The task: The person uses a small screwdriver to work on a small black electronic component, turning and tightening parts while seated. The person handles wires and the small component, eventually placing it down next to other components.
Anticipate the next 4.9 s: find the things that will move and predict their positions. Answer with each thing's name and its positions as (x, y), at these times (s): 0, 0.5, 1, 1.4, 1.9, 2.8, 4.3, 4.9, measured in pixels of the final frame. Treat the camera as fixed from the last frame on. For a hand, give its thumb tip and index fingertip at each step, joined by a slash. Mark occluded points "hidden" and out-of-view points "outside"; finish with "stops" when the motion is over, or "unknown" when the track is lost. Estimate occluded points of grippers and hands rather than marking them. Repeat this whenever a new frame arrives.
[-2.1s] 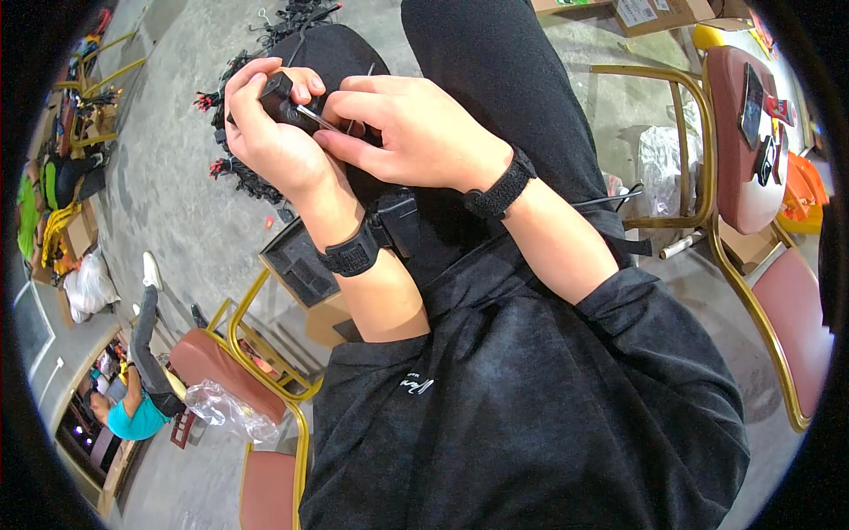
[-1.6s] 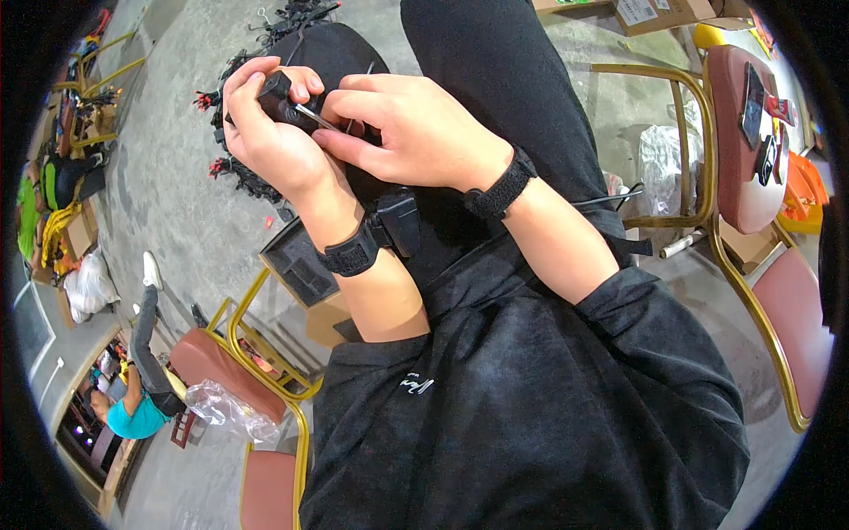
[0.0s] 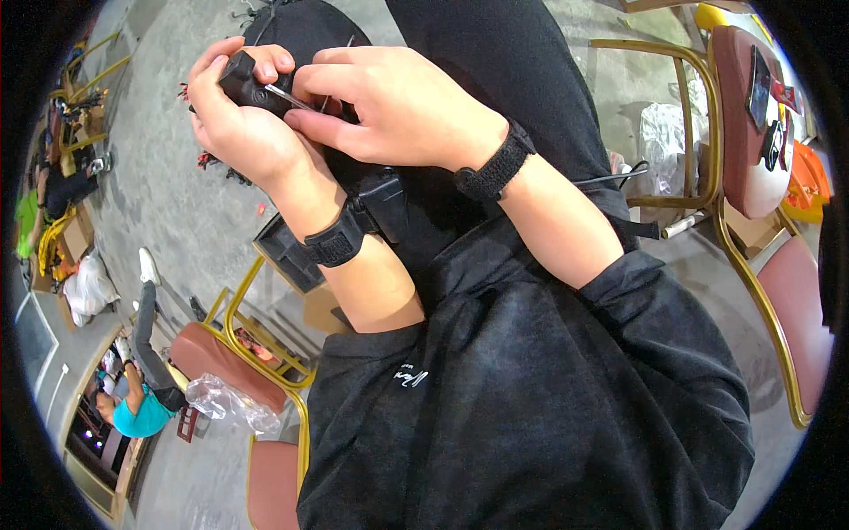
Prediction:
small metal screwdriver: (295, 102) (295, 100) (295, 99) (295, 98) (295, 99) (301, 100) (304, 83) (306, 88)
right hand: (298, 124)/(316, 104) (298, 124)/(317, 102) (300, 122)/(309, 99) (298, 122)/(310, 100) (298, 122)/(316, 101) (306, 121)/(321, 108) (313, 94)/(320, 88) (311, 100)/(317, 96)

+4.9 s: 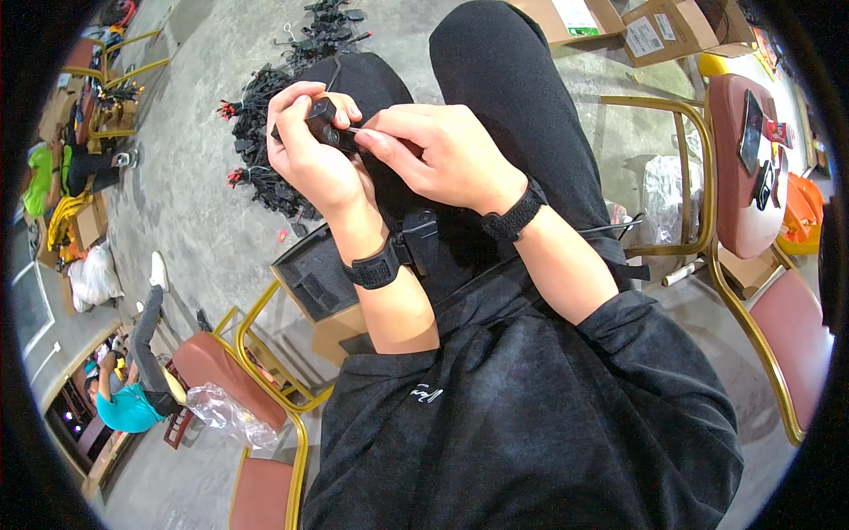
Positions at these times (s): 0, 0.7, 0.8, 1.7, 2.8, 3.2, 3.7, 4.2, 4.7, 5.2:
small black electronic component with wire: (325, 125) (320, 122) (320, 121) (317, 120) (314, 116) (314, 114) stops
right hand: (368, 143)/(370, 140) (361, 148)/(373, 143) (361, 148)/(374, 144) (354, 156)/(376, 151) stops

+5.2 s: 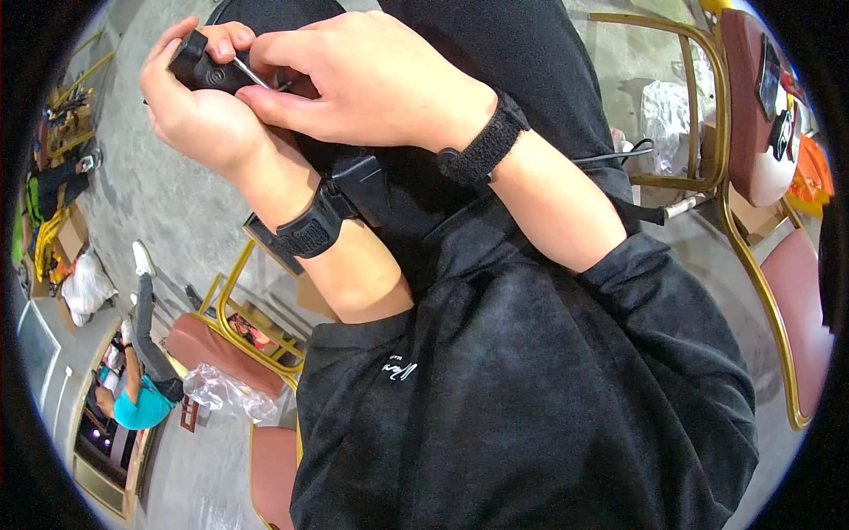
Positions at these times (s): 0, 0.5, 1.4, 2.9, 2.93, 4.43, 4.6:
small black electronic component with wire: (203, 66) (201, 66) (215, 73) stops
left hand: (164, 52)/(196, 25) (162, 57)/(191, 28) (174, 60)/(204, 30) (177, 57)/(205, 29) stops
right hand: (256, 107)/(277, 81) (257, 106)/(268, 75) (256, 112)/(290, 89) (259, 110)/(283, 84) (258, 110)/(283, 85) (264, 81)/(293, 84) (264, 80)/(292, 86)

